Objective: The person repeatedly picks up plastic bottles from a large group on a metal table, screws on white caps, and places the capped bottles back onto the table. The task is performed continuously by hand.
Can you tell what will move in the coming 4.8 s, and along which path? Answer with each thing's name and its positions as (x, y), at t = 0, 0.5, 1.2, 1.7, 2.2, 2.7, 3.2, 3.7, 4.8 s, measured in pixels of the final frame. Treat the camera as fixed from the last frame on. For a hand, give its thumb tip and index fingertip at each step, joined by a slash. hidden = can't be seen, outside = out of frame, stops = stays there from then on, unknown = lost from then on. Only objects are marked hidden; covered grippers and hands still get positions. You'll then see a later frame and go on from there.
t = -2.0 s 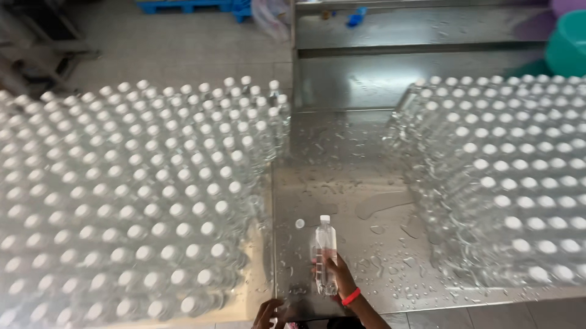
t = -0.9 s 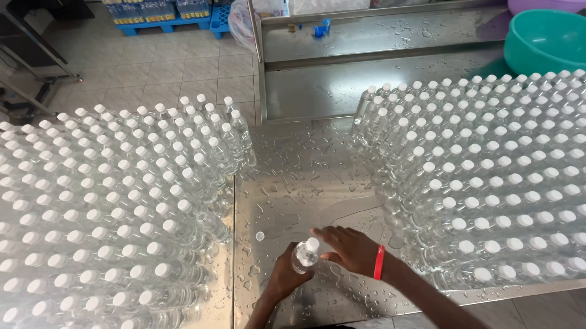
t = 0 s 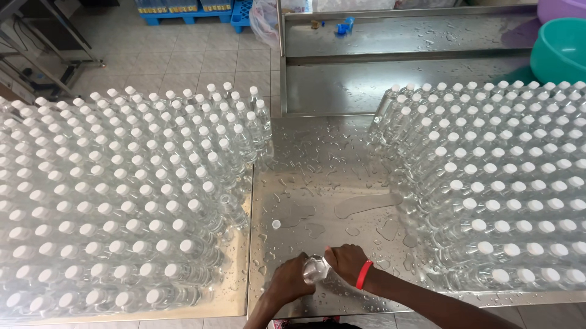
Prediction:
clear plastic bottle with white cap: (312, 271) (287, 275) (308, 254) (384, 170) (395, 145) (395, 145) hidden hidden hidden
clear plastic bottle with white cap: (205, 251) (205, 251) (205, 251) (205, 251) (205, 251) (205, 251) (204, 257) (290, 262) (302, 234)
left hand: (313, 294)/(311, 277) (300, 294)/(297, 270) (323, 270)/(320, 245) (339, 236)/(328, 208) (293, 287)/(281, 266) (260, 314)/(247, 295) outside/(229, 319) (248, 323)/(243, 304) (320, 238)/(305, 225)
right hand: (326, 255)/(340, 269) (320, 261)/(328, 269) (341, 237)/(348, 255) (384, 157)/(389, 154) (381, 149)/(388, 131) (218, 231)/(230, 201) (194, 272)/(199, 242) (285, 266)/(283, 262) (326, 244)/(315, 225)

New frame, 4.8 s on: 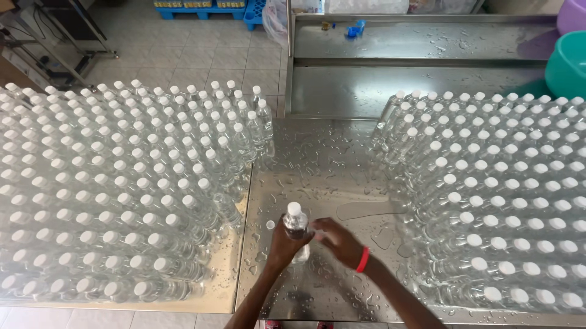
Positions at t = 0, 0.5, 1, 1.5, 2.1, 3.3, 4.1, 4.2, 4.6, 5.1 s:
clear plastic bottle with white cap: (297, 233) (307, 243) (292, 251) (282, 268) (298, 273) (394, 177) hidden hidden hidden hidden
clear plastic bottle with white cap: (183, 268) (183, 268) (183, 268) (183, 268) (183, 268) (183, 268) (183, 268) (182, 268) (256, 264) (301, 255)
left hand: (313, 239)/(300, 224) (314, 262)/(309, 237) (294, 278)/(295, 253) (285, 293)/(290, 272) (307, 293)/(313, 271) (341, 253)/(329, 221) (235, 324)/(226, 316) outside/(223, 322) (240, 322)/(233, 309) (291, 272)/(287, 261)
right hand: (318, 245)/(310, 225) (316, 239)/(341, 247) (298, 255)/(309, 243) (312, 259)/(327, 283) (333, 266)/(338, 280) (396, 165)/(405, 163) (204, 286)/(199, 255) (183, 290)/(183, 256) (259, 279)/(258, 272) (300, 267)/(304, 263)

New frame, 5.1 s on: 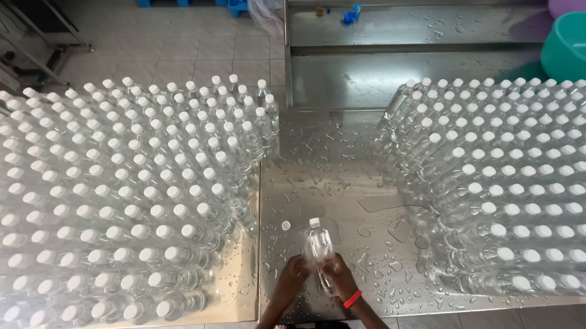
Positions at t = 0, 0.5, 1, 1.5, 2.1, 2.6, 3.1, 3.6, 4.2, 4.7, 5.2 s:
clear plastic bottle with white cap: (322, 256) (306, 242) (304, 256) (310, 265) (322, 289) (338, 280) (331, 263) (378, 221) (426, 173) hidden hidden
clear plastic bottle with white cap: (185, 304) (185, 304) (185, 304) (185, 304) (185, 304) (185, 304) (185, 304) (185, 304) (185, 304) (185, 304) (253, 297)
left hand: (311, 273)/(305, 261) (320, 265)/(306, 241) (310, 279)/(305, 250) (307, 290)/(310, 266) (312, 313)/(326, 292) (341, 306)/(346, 274) (346, 275)/(351, 252) (390, 245)/(382, 208) (277, 318)/(256, 301) outside outside
right hand: (320, 268)/(322, 262) (331, 250)/(329, 232) (324, 245)/(344, 262) (327, 271)/(339, 266) (338, 298)/(344, 276) (362, 276)/(370, 279) (372, 249)/(385, 268) (402, 211)/(402, 214) (432, 163)/(431, 158) outside/(207, 286) (261, 302)/(257, 290)

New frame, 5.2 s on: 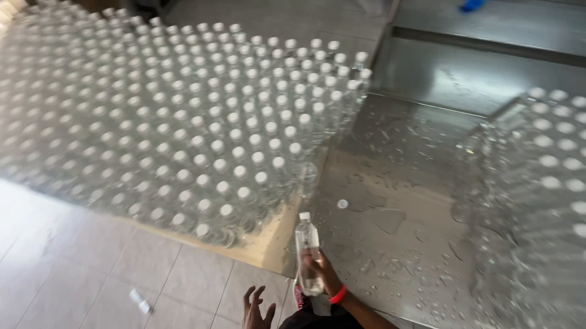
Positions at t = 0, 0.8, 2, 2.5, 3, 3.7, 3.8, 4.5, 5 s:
clear plastic bottle with white cap: (309, 254) (356, 243) (376, 258) (384, 274) (406, 269) (395, 249) (403, 251) (519, 216) (515, 214)
left hand: (279, 303)/(267, 283) (340, 265)/(328, 240) (377, 279)/(378, 250) (382, 302)/(384, 279) (410, 295)/(408, 269) (392, 271)/(418, 253) (401, 271)/(425, 251) (365, 256)/(362, 229) (329, 282)/(312, 253)
right hand: (304, 263)/(301, 251) (344, 254)/(348, 246) (390, 256)/(411, 264) (396, 276)/(401, 267) (429, 261)/(438, 280) (441, 268)/(426, 283) (450, 263)/(441, 274) (530, 210)/(537, 210) (517, 217)/(543, 195)

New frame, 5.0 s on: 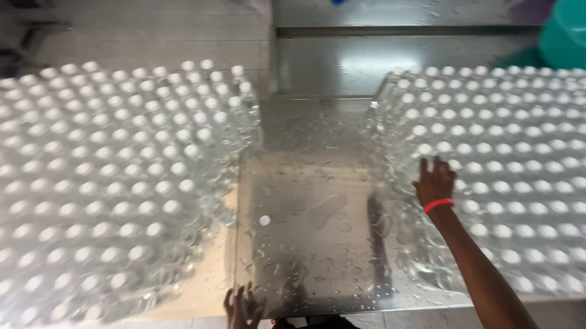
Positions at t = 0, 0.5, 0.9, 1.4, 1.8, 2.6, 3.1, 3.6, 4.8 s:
clear plastic bottle with white cap: (135, 304) (135, 304) (135, 304) (199, 302) (300, 259) (277, 257) (277, 279) outside (346, 265)
left hand: (267, 307)/(243, 284) outside (155, 322)/(118, 328) (216, 307)/(195, 305) (250, 269)/(250, 261) (295, 269)/(284, 248) (288, 302)/(280, 270) outside/(295, 328) (367, 283)/(365, 257)
right hand: (412, 186)/(423, 162) (214, 284)/(206, 274) (184, 314)/(178, 313) (247, 312)/(248, 286) (292, 269)/(298, 256) (279, 296)/(286, 253) (296, 286)/(294, 267) outside/(299, 312) (380, 261)/(381, 263)

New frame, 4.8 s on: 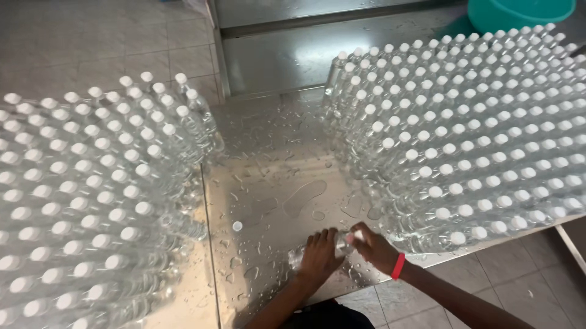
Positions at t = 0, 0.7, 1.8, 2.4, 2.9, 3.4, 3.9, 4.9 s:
clear plastic bottle with white cap: (322, 249) (383, 175) hidden hidden hidden hidden hidden hidden
clear plastic bottle with white cap: hidden hidden (173, 312) (282, 250) (252, 259) (258, 280) (265, 293) (282, 305)
left hand: (344, 262)/(338, 238) (271, 280)/(253, 256) (191, 304)/(168, 313) (242, 279)/(236, 265) (277, 262)/(257, 247) (273, 299)/(268, 270) (275, 314)/(272, 281) (299, 323)/(307, 296)
right hand: (350, 239)/(353, 240) (378, 185)/(394, 155) outside/(192, 284) (278, 250)/(282, 247) (251, 297)/(256, 256) (280, 281)/(279, 260) (283, 280)/(293, 271) (311, 289)/(319, 279)

